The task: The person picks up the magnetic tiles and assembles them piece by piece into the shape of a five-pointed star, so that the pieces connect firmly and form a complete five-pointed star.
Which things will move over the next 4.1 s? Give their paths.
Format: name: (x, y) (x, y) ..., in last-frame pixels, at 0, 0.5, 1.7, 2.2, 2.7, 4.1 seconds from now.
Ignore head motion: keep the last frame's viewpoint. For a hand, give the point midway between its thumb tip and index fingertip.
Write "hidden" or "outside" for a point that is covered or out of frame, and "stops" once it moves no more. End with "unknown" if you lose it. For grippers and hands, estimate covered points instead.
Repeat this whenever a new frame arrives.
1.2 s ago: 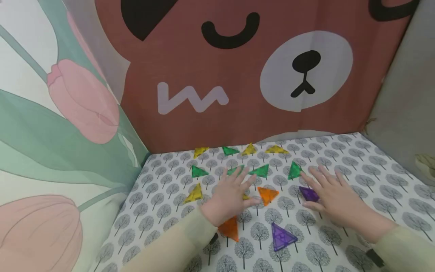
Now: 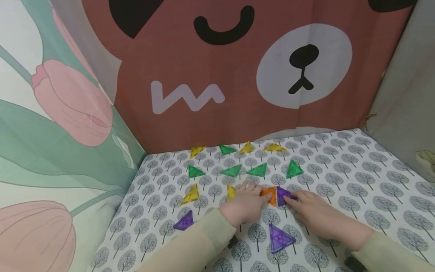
orange triangle tile: (230, 232) (230, 232) (230, 232) (230, 232) (235, 228) (267, 214)
purple triangle tile: (279, 239) (276, 239) (290, 201) stops
left hand: (270, 201) (269, 202) (269, 206) (236, 217) (238, 248) (228, 227)
right hand: (289, 206) (280, 248) (304, 212) (300, 210) stops

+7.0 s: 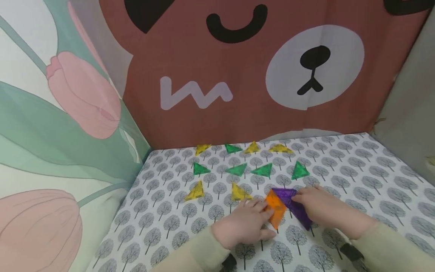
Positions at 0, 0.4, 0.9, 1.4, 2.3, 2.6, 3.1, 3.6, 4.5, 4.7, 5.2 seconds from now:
purple triangle tile: (304, 218) (302, 213) (300, 205) stops
yellow triangle tile: (196, 192) (198, 186) (199, 187) (203, 191) (214, 194) stops
yellow triangle tile: (239, 193) (237, 193) (234, 189) (230, 191) (220, 192) (220, 193) (221, 188) stops
green triangle tile: (199, 169) (199, 169) (199, 169) (199, 169) (199, 169) (199, 169) (200, 168) (204, 167) (213, 167) stops
green triangle tile: (238, 170) (238, 170) (238, 170) (238, 170) (238, 170) (238, 170) (234, 170) (231, 168) (221, 166) stops
left hand: (278, 221) (212, 195) (203, 193) (205, 198) (210, 199) (210, 197) (199, 174) (207, 174) (212, 175) (212, 174) (199, 150)
right hand: (298, 203) (249, 197) (236, 200) (240, 200) (235, 197) (234, 197) (237, 173) (235, 175) (229, 174) (229, 174) (236, 152)

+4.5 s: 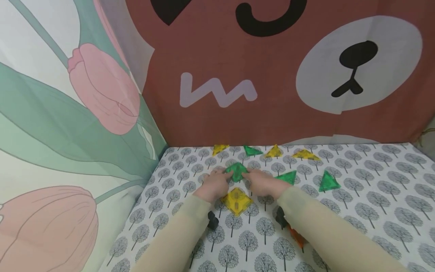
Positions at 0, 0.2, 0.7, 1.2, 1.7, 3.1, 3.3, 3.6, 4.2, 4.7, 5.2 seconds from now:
green triangle tile: (288, 178) (288, 178) (288, 178) (288, 178) (288, 178) (288, 178) (288, 178) (294, 176) (292, 178) (297, 179) (296, 180)
green triangle tile: (328, 182) (328, 182) (328, 182) (328, 182) (328, 182) (328, 182) (328, 182) (326, 182) (313, 181) (306, 180) (307, 181)
yellow triangle tile: (220, 149) (220, 149) (220, 148) (226, 147) (236, 148) (238, 152) stops
left hand: (230, 178) (230, 178) (217, 151) (225, 156) (236, 155) (247, 156) (271, 165) (296, 186) (291, 188) (292, 184) (289, 173)
right hand: (248, 180) (248, 179) (257, 155) (251, 155) (250, 159) (326, 163) (337, 184) (333, 190) (322, 191) (316, 191) (316, 180)

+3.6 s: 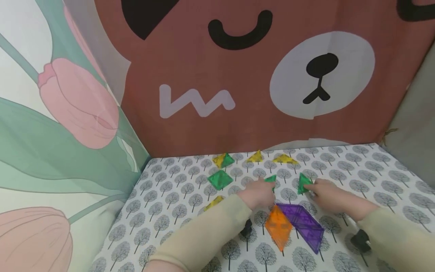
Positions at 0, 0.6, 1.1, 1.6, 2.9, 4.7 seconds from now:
green triangle tile: (304, 184) (292, 183) (285, 183) stops
yellow triangle tile: (256, 157) (256, 157) (256, 157) (256, 157) (271, 159) (275, 161)
left hand: (276, 190) (272, 192) (272, 188) (269, 178) (270, 164) (271, 167)
right hand: (310, 192) (300, 193) (294, 193) (294, 182) (296, 162) (304, 172)

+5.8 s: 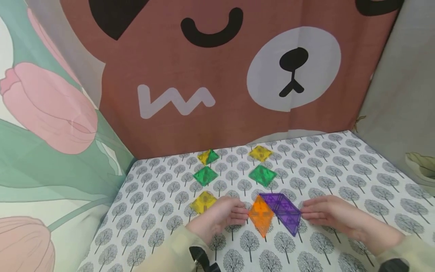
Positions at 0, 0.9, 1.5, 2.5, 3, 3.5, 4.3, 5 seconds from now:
left hand: (246, 206) (246, 207) (248, 207) (255, 211) (256, 213) (255, 210) (254, 211) (253, 214)
right hand: (309, 208) (304, 210) (301, 211) (296, 210) (299, 214) (300, 213) (297, 215) (296, 218)

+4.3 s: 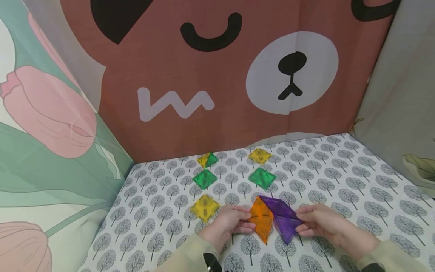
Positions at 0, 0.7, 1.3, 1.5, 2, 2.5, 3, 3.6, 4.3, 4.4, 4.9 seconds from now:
yellow triangle tile: (199, 208) (199, 208) (199, 208) (199, 208) (199, 208) (199, 208) (199, 208) (203, 212) (216, 202) (225, 201) (260, 194)
yellow triangle tile: (211, 207) (211, 207) (211, 207) (211, 207) (211, 207) (211, 207) (211, 207) (213, 211) (229, 201) (237, 200) (272, 193)
left hand: (254, 215) (254, 217) (255, 219) (255, 220) (253, 225) (211, 201) (191, 206) (198, 211) (212, 201) (219, 199) (253, 191)
right hand: (298, 218) (296, 221) (294, 223) (294, 222) (299, 219) (267, 192) (228, 200) (225, 207) (240, 195) (248, 194) (280, 193)

